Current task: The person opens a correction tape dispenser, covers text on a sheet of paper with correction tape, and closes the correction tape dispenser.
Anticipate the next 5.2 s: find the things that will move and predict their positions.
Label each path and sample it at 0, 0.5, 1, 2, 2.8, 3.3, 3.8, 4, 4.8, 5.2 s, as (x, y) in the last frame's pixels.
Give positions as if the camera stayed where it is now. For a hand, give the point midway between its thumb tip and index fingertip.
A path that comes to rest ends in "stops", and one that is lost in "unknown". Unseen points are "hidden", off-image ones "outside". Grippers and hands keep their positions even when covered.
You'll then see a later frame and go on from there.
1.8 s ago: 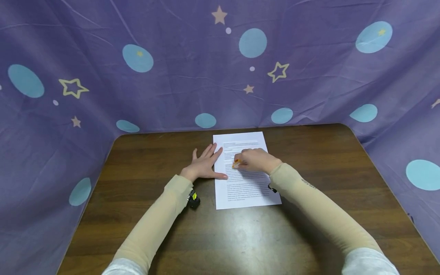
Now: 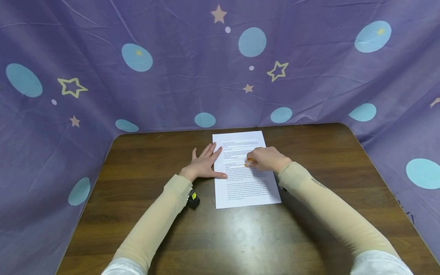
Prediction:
small orange correction tape dispenser: (249, 162) (257, 162) (264, 161) (268, 162) (255, 162) (250, 163) (251, 163) (251, 164) (260, 162) (268, 162)
right hand: (245, 166) (254, 164) (261, 164) (266, 164) (252, 166) (248, 166) (249, 167) (249, 167) (257, 165) (264, 165)

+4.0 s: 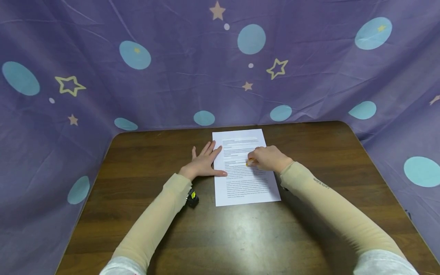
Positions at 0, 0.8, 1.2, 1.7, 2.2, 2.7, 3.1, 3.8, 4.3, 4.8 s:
small orange correction tape dispenser: (250, 162) (259, 161) (267, 160) (269, 161) (264, 161) (249, 163) (236, 164) (235, 165) (240, 165) (247, 163)
right hand: (248, 165) (257, 164) (264, 163) (266, 163) (260, 165) (245, 166) (233, 167) (234, 167) (239, 167) (247, 166)

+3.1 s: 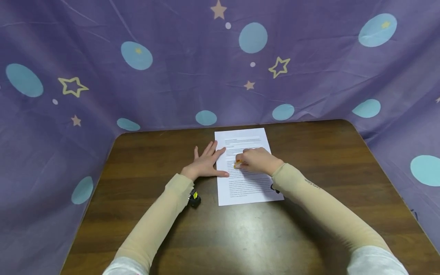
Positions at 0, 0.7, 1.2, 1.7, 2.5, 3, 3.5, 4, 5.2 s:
small orange correction tape dispenser: (239, 163) (237, 164) (242, 164) (250, 163) (261, 162) (266, 161) (270, 161) stops
right hand: (236, 167) (236, 166) (241, 167) (249, 166) (259, 165) (263, 164) (267, 164) stops

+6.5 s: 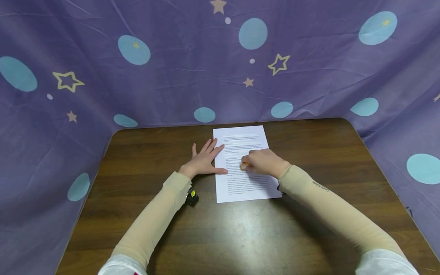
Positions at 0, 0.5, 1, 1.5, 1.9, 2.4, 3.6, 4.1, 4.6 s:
small orange correction tape dispenser: (245, 165) (245, 165) (251, 165) (262, 164) (271, 163) (271, 164) (234, 167) (241, 157) (234, 164)
right hand: (242, 169) (244, 168) (251, 167) (261, 167) (269, 166) (269, 166) (232, 169) (240, 160) (233, 166)

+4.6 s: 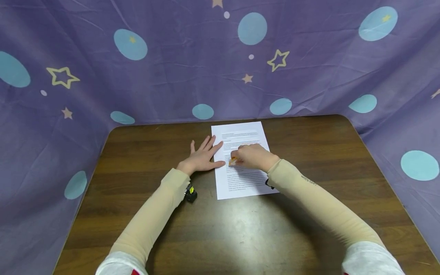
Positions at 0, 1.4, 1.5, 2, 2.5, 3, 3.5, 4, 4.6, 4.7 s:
small orange correction tape dispenser: (233, 161) (236, 164) (238, 164) (249, 163) (262, 161) (271, 161) (269, 161) (255, 162) (234, 166) (232, 166)
right hand: (232, 164) (235, 167) (237, 167) (247, 166) (260, 165) (268, 163) (267, 164) (253, 166) (232, 168) (231, 168)

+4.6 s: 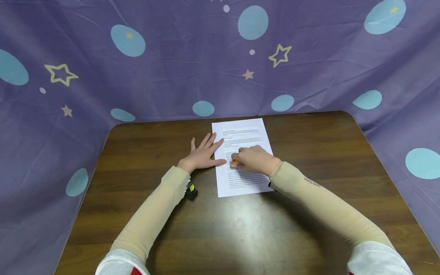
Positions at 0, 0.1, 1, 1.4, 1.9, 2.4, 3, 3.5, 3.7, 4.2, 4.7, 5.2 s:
small orange correction tape dispenser: (234, 163) (233, 163) (233, 165) (242, 163) (256, 162) (268, 160) (273, 159) (274, 160) (270, 158) (247, 161) (231, 166) (231, 166)
right hand: (232, 166) (231, 166) (232, 167) (241, 167) (257, 164) (266, 163) (271, 161) (272, 162) (271, 160) (245, 165) (229, 168) (228, 168)

